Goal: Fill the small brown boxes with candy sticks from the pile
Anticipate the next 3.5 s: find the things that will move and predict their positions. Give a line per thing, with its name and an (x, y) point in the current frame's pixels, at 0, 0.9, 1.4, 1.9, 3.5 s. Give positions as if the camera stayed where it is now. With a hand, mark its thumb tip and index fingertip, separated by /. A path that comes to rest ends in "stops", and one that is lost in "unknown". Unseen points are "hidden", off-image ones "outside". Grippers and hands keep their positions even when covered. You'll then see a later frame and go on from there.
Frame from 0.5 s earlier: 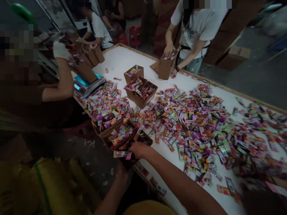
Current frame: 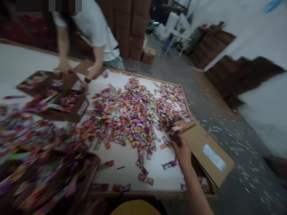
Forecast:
small brown folding box with white label: (207, 152) (206, 167) (144, 180) (135, 192) (122, 131)
right hand: (172, 143)/(176, 138) (216, 189)/(216, 185) (166, 162)/(158, 157) (147, 190)/(147, 174) (136, 109)/(138, 106)

